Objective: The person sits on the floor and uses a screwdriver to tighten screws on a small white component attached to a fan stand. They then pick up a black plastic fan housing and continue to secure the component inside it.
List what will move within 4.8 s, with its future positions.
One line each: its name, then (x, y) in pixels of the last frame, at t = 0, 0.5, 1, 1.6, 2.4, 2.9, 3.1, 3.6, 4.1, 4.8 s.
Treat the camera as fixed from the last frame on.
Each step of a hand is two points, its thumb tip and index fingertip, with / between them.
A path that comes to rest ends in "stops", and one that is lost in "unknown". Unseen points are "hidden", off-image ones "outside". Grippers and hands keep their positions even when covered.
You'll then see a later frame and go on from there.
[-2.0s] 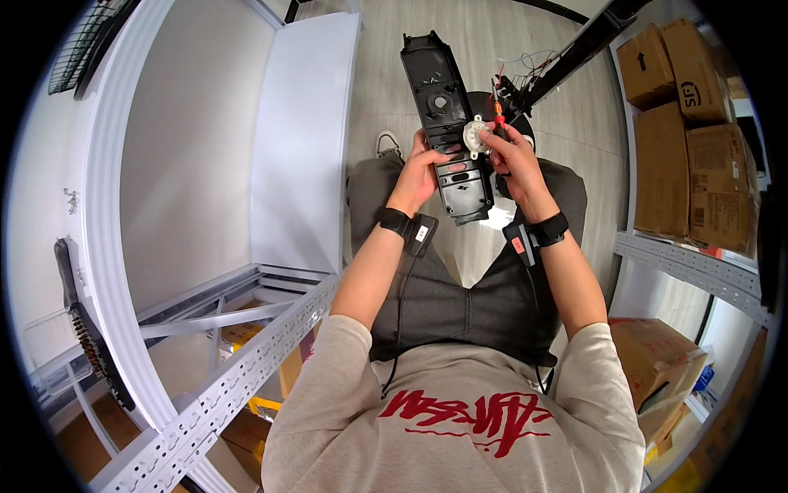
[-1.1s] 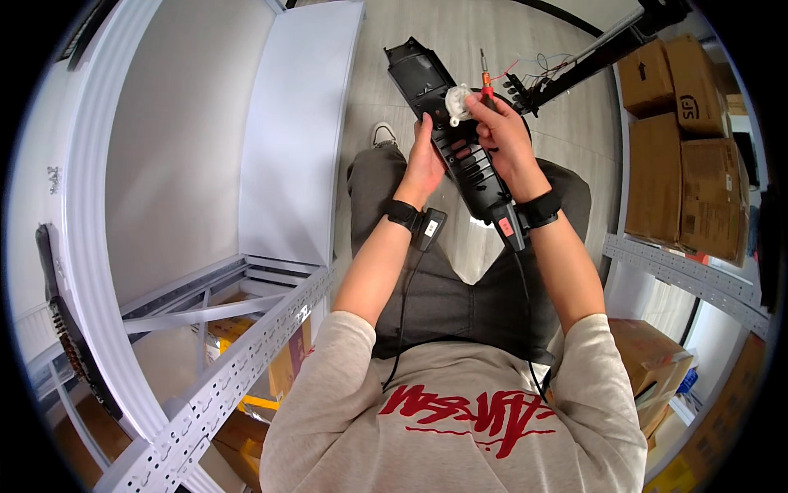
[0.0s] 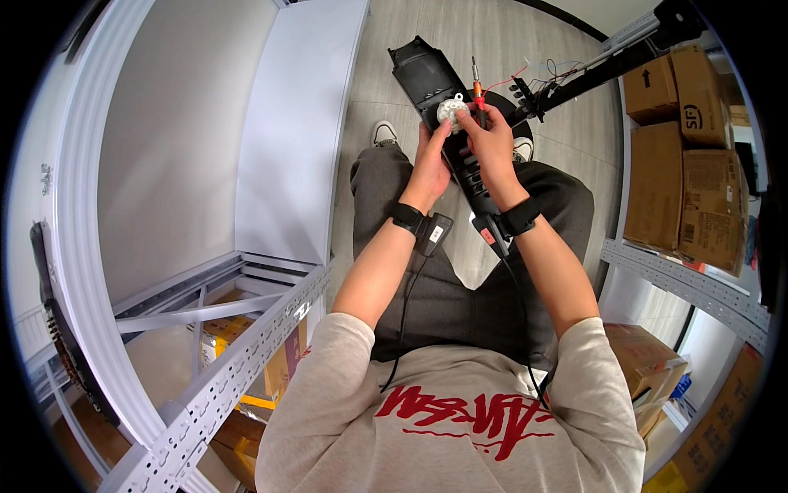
black plastic fan housing: (458, 136) (450, 139) (453, 142) (455, 144) (455, 141) (457, 148) (457, 150) (460, 153) stops
small round white motor: (453, 115) (447, 118) (449, 121) (450, 122) (449, 122) (449, 126) (446, 126) (450, 128) stops
red and black screwdriver: (479, 97) (469, 101) (470, 106) (471, 109) (471, 108) (470, 110) (471, 109) (472, 113) stops
right hand: (459, 112)/(464, 109) (455, 116)/(462, 112) (456, 118)/(465, 116) (459, 122)/(467, 115) (481, 125)/(486, 110) (484, 119)/(484, 106) (483, 116)/(483, 105) (483, 121)/(484, 110) stops

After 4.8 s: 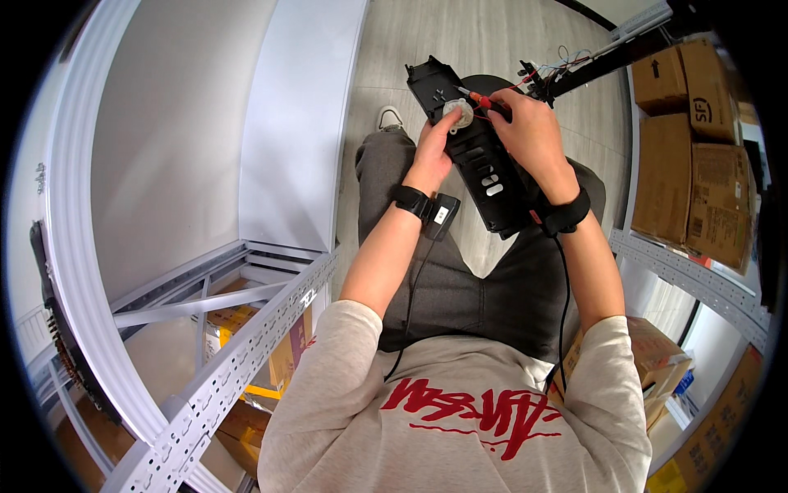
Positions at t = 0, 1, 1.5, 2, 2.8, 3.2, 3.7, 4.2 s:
red and black screwdriver: (484, 101) (476, 99) (485, 104) (483, 104) (507, 123) (512, 125) (515, 125) (506, 118)
right hand: (494, 109)/(496, 98) (488, 108)/(486, 95) (496, 112)/(498, 100) (494, 112)/(494, 100) (521, 135)/(521, 120) (524, 137)/(525, 123) (531, 136)/(527, 120) (528, 127)/(518, 118)

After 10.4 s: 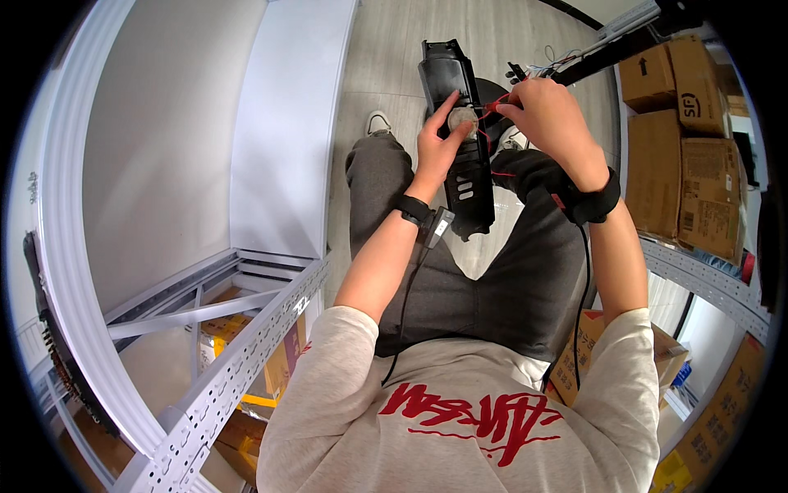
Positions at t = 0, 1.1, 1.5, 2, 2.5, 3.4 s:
red and black screwdriver: (496, 106) (492, 88) (493, 87) (491, 89) (486, 91) (482, 93)
right hand: (505, 108)/(520, 106) (501, 88)/(512, 86) (504, 88)/(513, 85) (502, 91)/(512, 88) (496, 93)/(506, 89) (491, 96)/(500, 91)

